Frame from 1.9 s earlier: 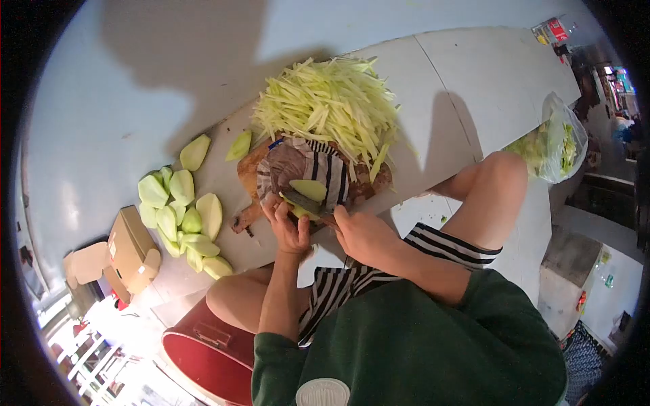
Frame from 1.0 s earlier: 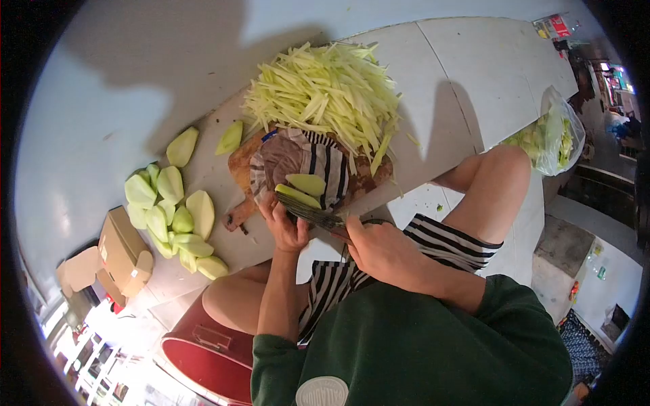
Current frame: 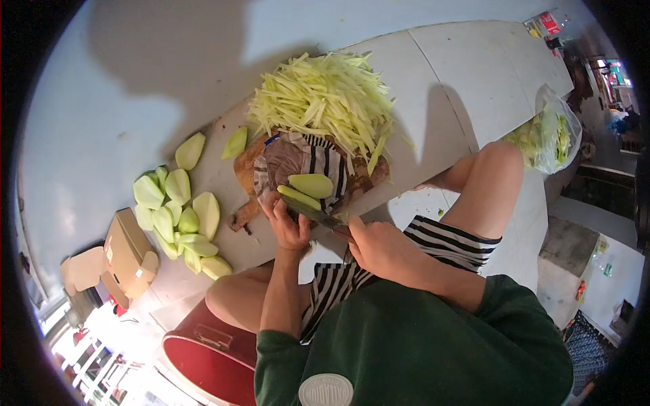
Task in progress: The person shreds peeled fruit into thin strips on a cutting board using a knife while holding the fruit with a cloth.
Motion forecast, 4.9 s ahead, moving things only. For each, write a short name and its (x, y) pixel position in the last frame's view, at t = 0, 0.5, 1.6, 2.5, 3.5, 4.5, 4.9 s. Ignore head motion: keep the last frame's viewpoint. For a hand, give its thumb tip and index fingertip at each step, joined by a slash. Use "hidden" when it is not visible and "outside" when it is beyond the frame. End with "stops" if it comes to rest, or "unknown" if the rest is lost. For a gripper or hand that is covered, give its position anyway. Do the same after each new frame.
kitchen knife with wooden handle: (319, 217) (312, 206) (316, 217) (320, 215) (319, 217) (352, 204) (373, 197)
peeled green fruit piece: (303, 195) (306, 192) (301, 195) (303, 192) (302, 192) (306, 189) (318, 187)
left hand: (305, 211)/(284, 194) (306, 208)/(287, 196) (304, 213)/(283, 194) (306, 206)/(286, 198) (303, 204)/(285, 195) (308, 204)/(294, 188) (333, 190)/(321, 170)
right hand: (352, 244)/(360, 231) (338, 224)/(345, 213) (346, 245)/(353, 229) (340, 232)/(346, 222) (339, 238)/(348, 225) (372, 235)/(386, 225) (392, 230)/(403, 221)

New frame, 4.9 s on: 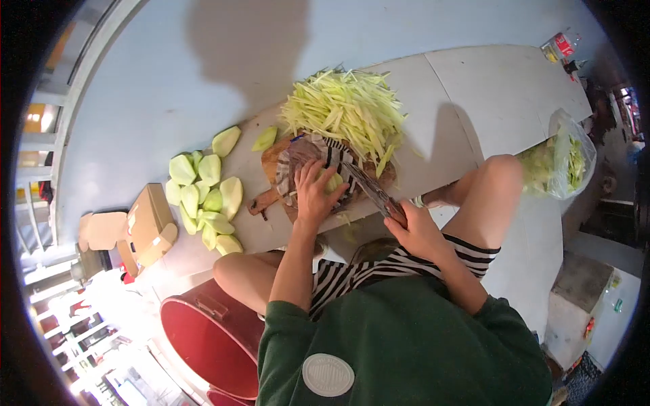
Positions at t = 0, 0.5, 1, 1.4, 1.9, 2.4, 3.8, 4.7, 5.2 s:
kitchen knife with wooden handle: (373, 190) (386, 191) (346, 211) (324, 182) (317, 181) (321, 185) (321, 196) (311, 196) (317, 195)
peeled green fruit piece: (330, 182) (316, 186) (311, 190) (312, 189) (306, 190) (303, 181) stops
left hand: (343, 187)/(334, 167) (328, 202)/(331, 190) (311, 211)/(308, 196) (314, 208)/(315, 191) (315, 206)/(316, 188) (312, 206)/(316, 192) (309, 210)/(314, 193) (307, 209)/(310, 194) (311, 209)/(311, 205)
right hand: (387, 221)/(399, 216) (399, 222)/(410, 219) (359, 219)/(372, 211) (339, 199)/(352, 192) (344, 196)/(349, 190) (344, 197)/(350, 189) (339, 209)/(343, 196) (335, 213)/(340, 205) (338, 207)/(342, 199)

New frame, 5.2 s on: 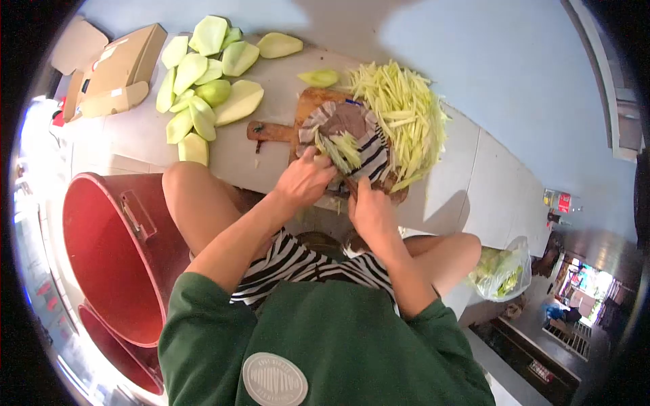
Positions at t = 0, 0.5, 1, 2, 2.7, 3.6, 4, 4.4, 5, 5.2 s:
kitchen knife with wooden handle: (343, 171) (343, 174) (343, 177) (342, 185) (338, 181) (336, 185) stops
left hand: (324, 178)/(326, 174) (320, 182)/(325, 175) (322, 182)/(330, 173) (317, 183)/(328, 172) (319, 181)/(326, 174) (315, 183)/(322, 174) (311, 186)/(317, 177) (311, 181)/(318, 170) (307, 178)/(314, 167) (310, 175)/(316, 165)
right hand: (356, 196)/(364, 192) (351, 205)/(362, 196) (352, 203)/(362, 196) (348, 213)/(359, 206) (343, 207)/(355, 198) (343, 209)/(353, 203) stops

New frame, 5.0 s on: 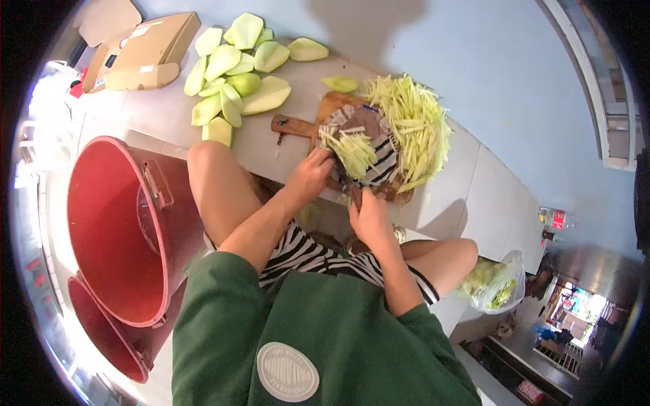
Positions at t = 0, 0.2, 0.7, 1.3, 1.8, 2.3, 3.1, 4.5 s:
kitchen knife with wooden handle: (345, 177) (348, 178) (346, 175) (414, 163) (412, 173) (410, 179) (438, 184) (452, 182)
round striped cloth with blue underside: (362, 133) (362, 133) (362, 133) (362, 133) (361, 144) (366, 142) (356, 146) (398, 160)
left hand: (324, 171)/(332, 161) (328, 168)/(335, 159) (327, 169)/(331, 163) (348, 157)/(349, 153) (328, 164)/(319, 163) (346, 149)/(345, 149) (374, 132)/(373, 130) (404, 150)/(406, 148)
right hand: (352, 204)/(362, 199) (355, 203)/(366, 197) (352, 199)/(360, 198) (404, 196)/(409, 197) (407, 200)/(412, 197) (406, 207)/(410, 207) (429, 206)/(430, 205) (437, 203)/(436, 203)

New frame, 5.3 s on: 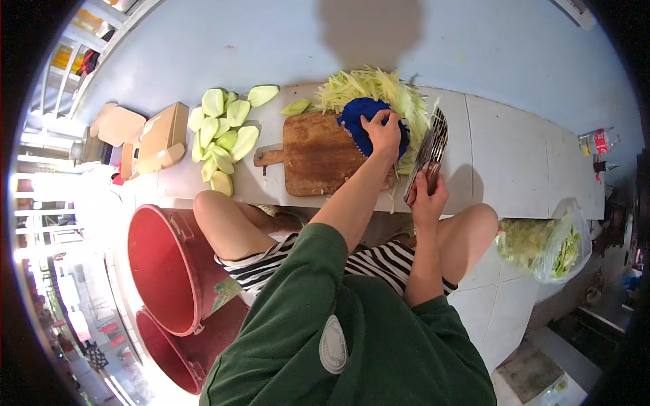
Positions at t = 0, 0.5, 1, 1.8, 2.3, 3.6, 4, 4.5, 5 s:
kitchen knife with wooden handle: (432, 150) (424, 139) (394, 132) (397, 145) (391, 154) (371, 157) (371, 165) (355, 174) (344, 176)
round striped cloth with blue underside: (370, 124) (347, 109) (335, 152) stops
small peeled green fruit wedge: (296, 107) (296, 107) (296, 107) (296, 107) (296, 107) (295, 107) (291, 98) (312, 139) (323, 157)
left hand: (392, 113)/(391, 114) (325, 92)/(327, 89) (293, 158)/(289, 148) (361, 112)/(402, 106) (369, 132)/(404, 129) (290, 101)/(286, 99) (292, 104)/(290, 96) (305, 141)/(302, 132) (323, 166)/(318, 151)
right hand: (420, 172)/(420, 176) (412, 170)/(414, 173) (395, 165)/(405, 158) (402, 184)/(408, 164) (396, 184)/(400, 164) (373, 186)/(384, 175) (374, 191)/(384, 180) (357, 198)/(368, 187) (346, 197)/(356, 189)

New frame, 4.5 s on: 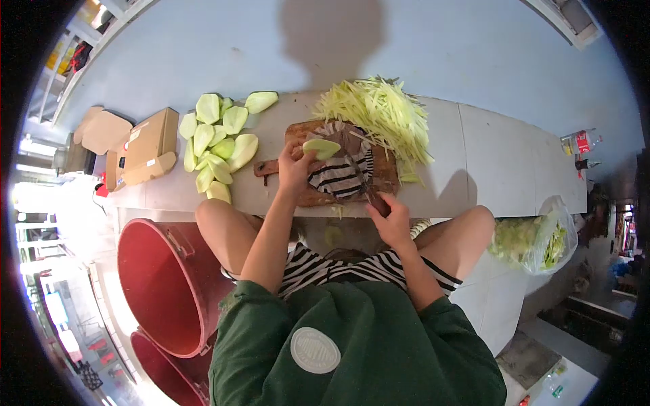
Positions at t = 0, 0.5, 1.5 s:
kitchen knife with wooden handle: (365, 183) (355, 185) (353, 192)
small peeled green fruit wedge: (321, 148) (330, 167) (340, 167)
left hand: (314, 151)/(309, 141) (330, 176)/(325, 161) (333, 174)/(332, 163)
right hand: (369, 206)/(377, 195) (359, 206)/(366, 197) (358, 213)/(369, 205)

